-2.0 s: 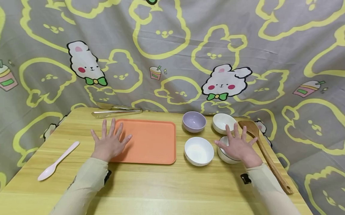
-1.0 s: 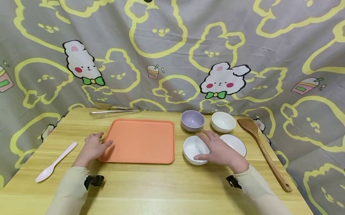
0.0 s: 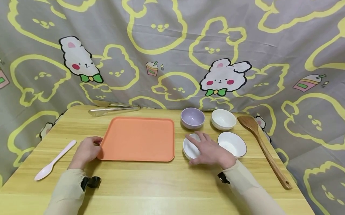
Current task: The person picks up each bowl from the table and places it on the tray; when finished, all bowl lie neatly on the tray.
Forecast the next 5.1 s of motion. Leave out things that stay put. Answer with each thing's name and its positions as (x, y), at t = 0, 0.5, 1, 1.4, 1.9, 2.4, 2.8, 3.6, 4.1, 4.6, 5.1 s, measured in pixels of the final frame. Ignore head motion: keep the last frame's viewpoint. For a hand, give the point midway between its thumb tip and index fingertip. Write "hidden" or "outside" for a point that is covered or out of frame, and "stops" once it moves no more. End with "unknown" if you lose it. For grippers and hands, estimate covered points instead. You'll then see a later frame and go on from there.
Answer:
white bowl with small pattern: (197, 148) (196, 147) (183, 138) (172, 133) (160, 129) (153, 129) (148, 128) (136, 126) (130, 124) (124, 122) (121, 122)
right hand: (188, 149) (186, 151) (174, 142) (162, 138) (151, 133) (143, 132) (138, 131) (126, 129) (121, 127) (114, 124) (109, 125)

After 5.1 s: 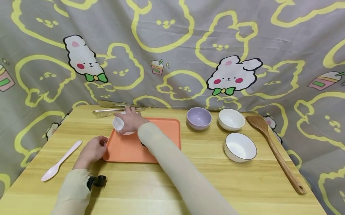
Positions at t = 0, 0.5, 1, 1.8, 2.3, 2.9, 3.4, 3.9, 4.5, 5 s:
right hand: (114, 125) (114, 125) (128, 125) (153, 132) (167, 139) (186, 142) (205, 143) (221, 145) (226, 147) (229, 146)

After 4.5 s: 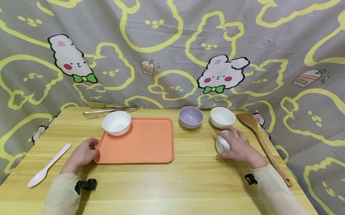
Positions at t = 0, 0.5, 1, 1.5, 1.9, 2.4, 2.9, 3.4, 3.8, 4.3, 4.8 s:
white bowl with dark rim: (231, 145) (231, 144) (228, 142) (216, 138) (208, 136) (197, 133) (181, 133) (171, 130) (162, 130) (161, 124) (161, 123)
right hand: (217, 144) (219, 143) (218, 142) (206, 140) (199, 138) (187, 137) (171, 136) (161, 132) (153, 132) (150, 127) (152, 125)

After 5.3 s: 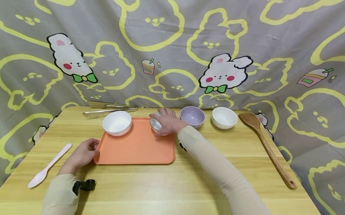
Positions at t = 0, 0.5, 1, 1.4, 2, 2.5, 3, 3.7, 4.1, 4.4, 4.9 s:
right hand: (152, 125) (157, 122) (167, 123) (176, 126) (195, 122) (213, 117) (216, 116) (216, 115) (216, 116) (216, 116) (217, 123)

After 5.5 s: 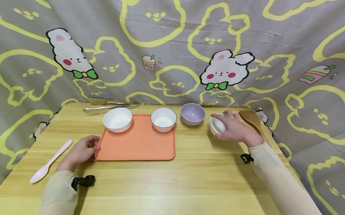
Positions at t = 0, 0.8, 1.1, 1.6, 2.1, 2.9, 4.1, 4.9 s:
plain cream bowl: (223, 126) (213, 135) (208, 137) (200, 141) (187, 146) (170, 147) (140, 145) (124, 145)
right hand: (214, 126) (205, 139) (199, 141) (191, 147) (178, 153) (161, 155) (130, 152) (114, 153)

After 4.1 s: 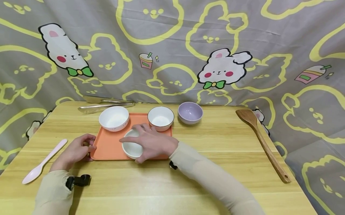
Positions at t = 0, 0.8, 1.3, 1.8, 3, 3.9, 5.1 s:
plain cream bowl: (137, 144) (121, 144) (113, 146) (109, 144) stops
right hand: (127, 152) (110, 153) (102, 155) (97, 152) (129, 151) (157, 148) (184, 138)

